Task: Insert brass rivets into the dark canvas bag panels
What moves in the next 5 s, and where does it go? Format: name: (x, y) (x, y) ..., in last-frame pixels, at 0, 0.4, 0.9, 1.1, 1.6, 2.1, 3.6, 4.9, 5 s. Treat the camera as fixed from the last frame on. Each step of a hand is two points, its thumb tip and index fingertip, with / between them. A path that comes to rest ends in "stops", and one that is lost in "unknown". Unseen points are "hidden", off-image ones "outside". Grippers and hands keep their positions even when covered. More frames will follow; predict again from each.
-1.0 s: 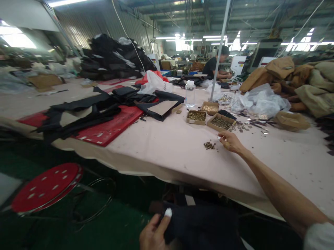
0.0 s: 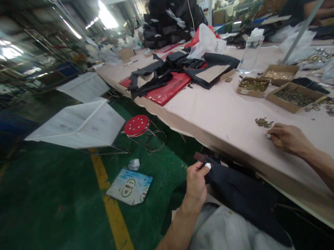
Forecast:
dark canvas bag panel: (243, 196) (238, 182) (234, 173) (232, 173) (233, 184) (235, 182) (233, 201) (235, 184) (236, 184)
brass rivet: hidden hidden hidden hidden (271, 136) (271, 133) (216, 164) (214, 161) (214, 161)
left hand: (213, 165)/(212, 167) (213, 158)/(211, 158) (210, 157)/(208, 155) (209, 159)/(207, 157) (210, 162)/(209, 162) (211, 160)/(210, 159) (211, 167)/(211, 171) (214, 165)/(213, 159) (214, 165)/(212, 159)
right hand: (272, 136)/(269, 135) (286, 128)/(283, 125) (271, 130)/(272, 133) (272, 129)/(270, 132) (276, 134)/(274, 135) (276, 133)/(275, 134) (221, 173)/(219, 171) (274, 124)/(271, 121) (272, 123)/(268, 120)

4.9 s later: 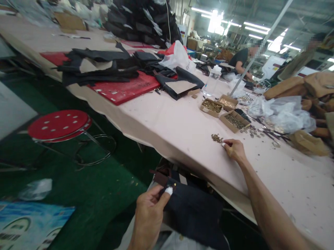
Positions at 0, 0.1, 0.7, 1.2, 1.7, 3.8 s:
dark canvas bag panel: (194, 212) (195, 211) (198, 209) (201, 209) (194, 210) (181, 194)
brass rivet: (175, 185) (174, 184) (179, 182) (181, 182) (176, 183) (168, 178)
brass rivet: hidden hidden (221, 148) (220, 150) (220, 150) (166, 182)
left hand: (174, 190)/(173, 182) (174, 190)/(173, 182) (178, 187)/(177, 180) (180, 187)/(178, 181) (176, 189)/(172, 182) (165, 184)/(163, 180)
right hand: (225, 145)/(223, 142) (224, 143)/(222, 140) (225, 150)/(221, 149) (225, 150)/(222, 150) (225, 151)/(223, 150) (202, 187)/(202, 187)

